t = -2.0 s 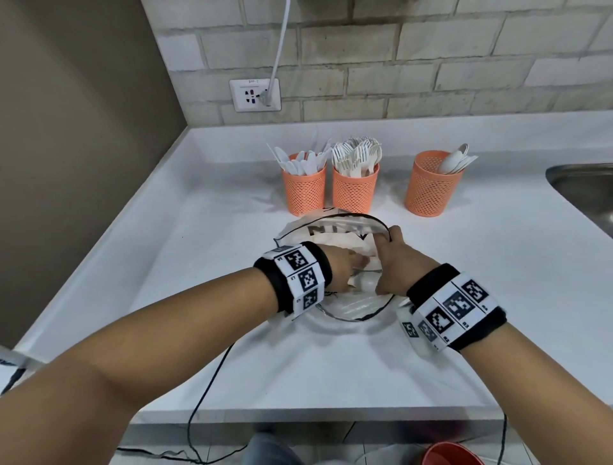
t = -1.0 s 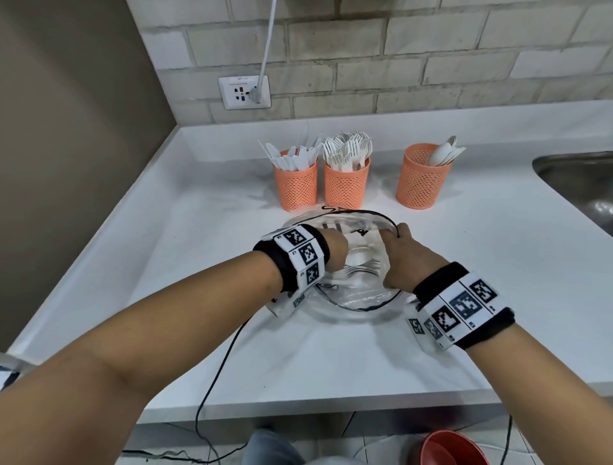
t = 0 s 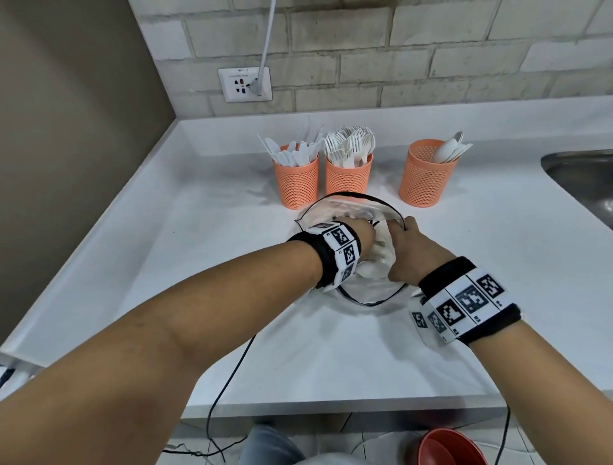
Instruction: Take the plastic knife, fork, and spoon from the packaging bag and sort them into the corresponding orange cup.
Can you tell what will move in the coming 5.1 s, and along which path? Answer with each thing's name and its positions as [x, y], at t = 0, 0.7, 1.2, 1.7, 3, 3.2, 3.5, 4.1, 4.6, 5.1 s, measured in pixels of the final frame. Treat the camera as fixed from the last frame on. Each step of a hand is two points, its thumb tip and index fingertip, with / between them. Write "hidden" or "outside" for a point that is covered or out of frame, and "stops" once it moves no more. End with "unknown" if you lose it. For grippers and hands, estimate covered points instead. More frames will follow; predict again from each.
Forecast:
clear plastic bag with black zipper: [358, 251] [362, 249] [363, 249] [366, 250] [360, 248] [370, 251] [356, 247] [357, 243] stops
white plastic fork: hidden hidden [379, 232] [379, 188] hidden hidden hidden hidden hidden hidden
bunch of white plastic spoons: hidden hidden hidden hidden hidden hidden [372, 259] [362, 254] [359, 223] [349, 196]
left hand: [365, 250]/[361, 241] [368, 252]/[369, 244] [374, 232]/[376, 232] [384, 171]/[388, 133] [414, 103]/[419, 86] [385, 216]/[391, 216] [363, 276]/[357, 245] [357, 263]/[348, 245] [361, 241]/[364, 215] [361, 201]/[366, 185]
right hand: [397, 269]/[387, 229] [400, 267]/[388, 227] [399, 264]/[388, 219] [397, 264]/[391, 217] [400, 260]/[390, 218] [400, 259]/[391, 218] [402, 258]/[392, 217] [409, 255]/[395, 210] [395, 247]/[386, 199] [387, 200]/[377, 195]

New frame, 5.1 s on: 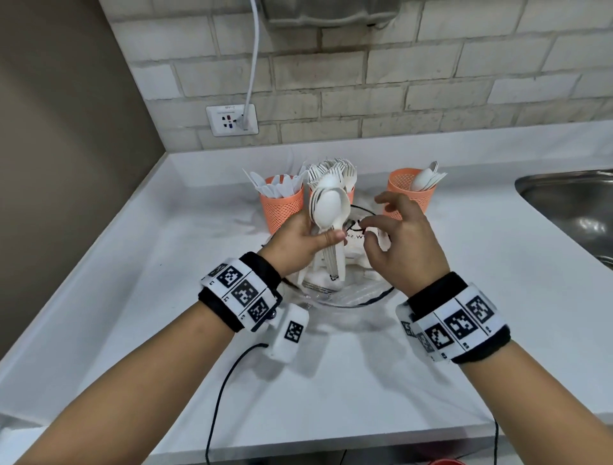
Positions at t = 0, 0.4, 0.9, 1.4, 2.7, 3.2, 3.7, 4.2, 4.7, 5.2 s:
bunch of white plastic spoons: [330, 228] [321, 221] [321, 222] [327, 226] [332, 218] [332, 220] [333, 212] [335, 210] [333, 212] [341, 212]
left hand: [342, 232]/[346, 217] [332, 216]/[343, 219] [320, 218]/[331, 220] [325, 222]/[331, 220] [334, 210]/[337, 205] [337, 213]/[340, 210] [332, 203]/[335, 199] [329, 200]/[340, 205] [315, 190]/[333, 200] [328, 196]/[346, 201]
right hand: [366, 232]/[357, 226] [329, 241]/[329, 217] [339, 232]/[328, 222] [351, 229]/[332, 231] [338, 214]/[341, 222] [339, 221]/[341, 216] [341, 212]/[344, 209] [345, 213]/[348, 203] [341, 221]/[342, 213] [333, 218]/[330, 204]

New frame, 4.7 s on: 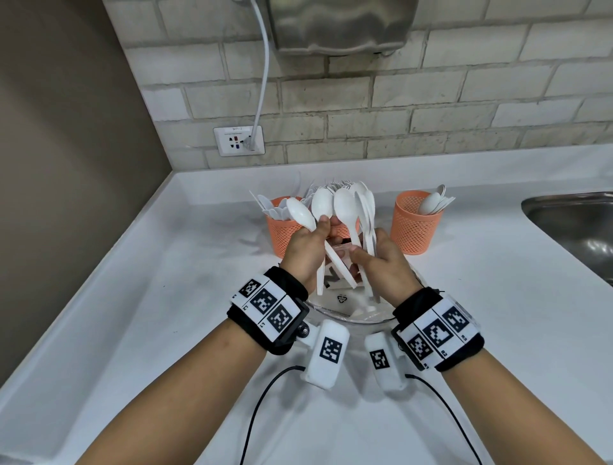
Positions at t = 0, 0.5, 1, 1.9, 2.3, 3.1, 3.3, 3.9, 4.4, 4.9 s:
bunch of white plastic spoons: [342, 238] [351, 239] [355, 243] [350, 245] [351, 238] [350, 242] [355, 239] [360, 231] [403, 160] [423, 134]
left hand: [324, 215]/[342, 226] [337, 221]/[355, 227] [346, 220]/[362, 236] [337, 214]/[327, 214] [322, 214]/[333, 222] [342, 226]/[345, 192] [335, 186]/[353, 188] [385, 209]/[365, 185] [414, 146]/[397, 115] [430, 132]/[428, 91]
right hand: [350, 247]/[351, 239] [343, 245]/[339, 230] [349, 252]/[339, 240] [340, 255]/[340, 234] [349, 240]/[335, 241] [334, 246]/[339, 252] [343, 251]/[344, 251] [354, 255]/[371, 238] [405, 189]/[421, 168] [403, 164]/[413, 143]

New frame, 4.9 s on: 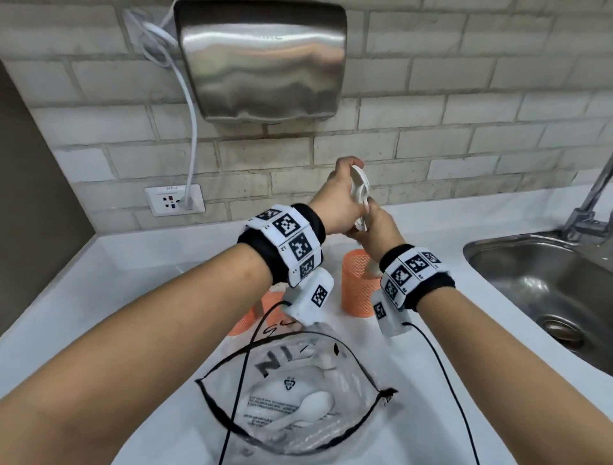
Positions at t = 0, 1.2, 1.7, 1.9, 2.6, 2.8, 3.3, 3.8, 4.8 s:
clear plastic bag with black zipper: [293, 391] [293, 391] [293, 391] [293, 391] [296, 393] [299, 396] [288, 382] [302, 381] [318, 383]
bunch of white plastic spoons: [361, 199] [362, 260] [367, 265] stops
bunch of white plastic spoons: [303, 407] [303, 407] [303, 407] [303, 407] [303, 407] [303, 407] [295, 378] [313, 378] [327, 387]
left hand: [364, 204]/[359, 163] [354, 250]/[354, 230] [359, 249]/[356, 226] [350, 284]/[349, 267] [287, 427]/[294, 402] [281, 419]/[281, 406] [265, 391]/[249, 383] [286, 367]/[280, 360] [299, 393]/[298, 369]
right hand: [344, 230]/[353, 207] [364, 251]/[370, 247] [357, 252]/[354, 237] [338, 287]/[329, 284] [325, 403]/[316, 367] [340, 402]/[326, 369] [347, 377]/[321, 333] [376, 378]/[340, 326] [389, 378]/[356, 330]

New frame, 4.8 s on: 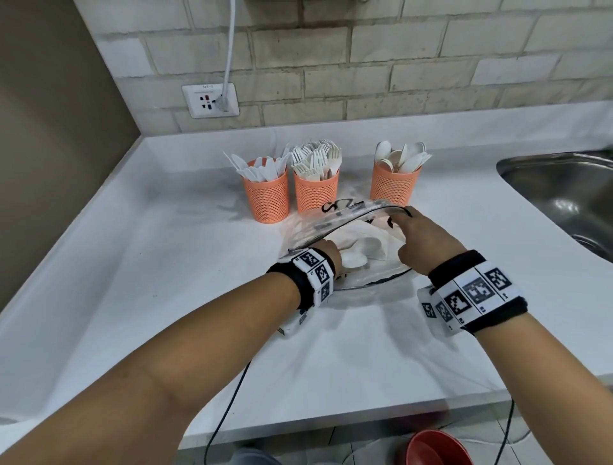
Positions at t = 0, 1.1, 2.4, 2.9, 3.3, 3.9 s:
bunch of white plastic spoons: [354, 255] [321, 195] [324, 181] [322, 183] [324, 188] [328, 185]
left hand: [329, 263]/[328, 248] [342, 205]/[352, 203] [336, 198]/[340, 185] [326, 198]/[332, 180] [333, 205]/[340, 191] [318, 182]/[331, 183]
right hand: [410, 247]/[384, 211] [332, 218]/[334, 207] [349, 192]/[346, 201] [350, 195]/[347, 208] [337, 200]/[340, 202] [344, 199]/[334, 190]

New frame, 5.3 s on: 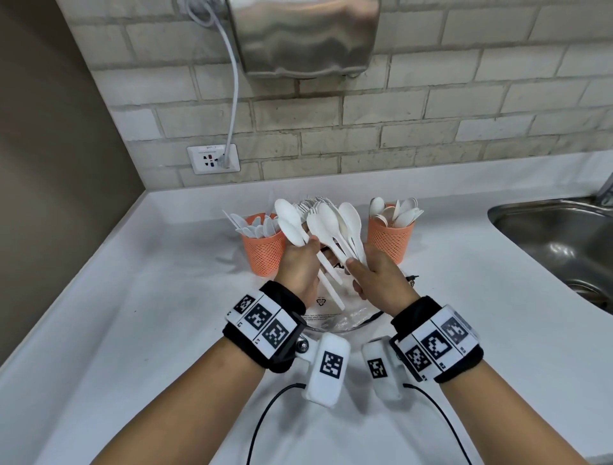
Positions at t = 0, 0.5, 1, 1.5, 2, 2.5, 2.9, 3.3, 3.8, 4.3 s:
bunch of white plastic spoons: [328, 242] [354, 195] [400, 146] [404, 167] [401, 161] [397, 182] [397, 184] [387, 196] [390, 168] [397, 183]
left hand: [315, 237]/[323, 230] [337, 187]/[344, 192] [356, 141]/[353, 143] [385, 160]/[379, 170] [409, 146]/[403, 146] [398, 169]/[393, 165] [394, 166]/[391, 168] [392, 157]/[389, 182] [393, 155]/[401, 152] [387, 145]/[396, 150]
right hand: [347, 255]/[340, 255] [376, 213]/[374, 221] [421, 163]/[414, 156] [407, 177]/[404, 175] [397, 182]/[398, 185] [397, 191]/[397, 189] [399, 184]/[402, 178] [390, 202]/[392, 201] [410, 163]/[410, 146] [429, 158]/[430, 158]

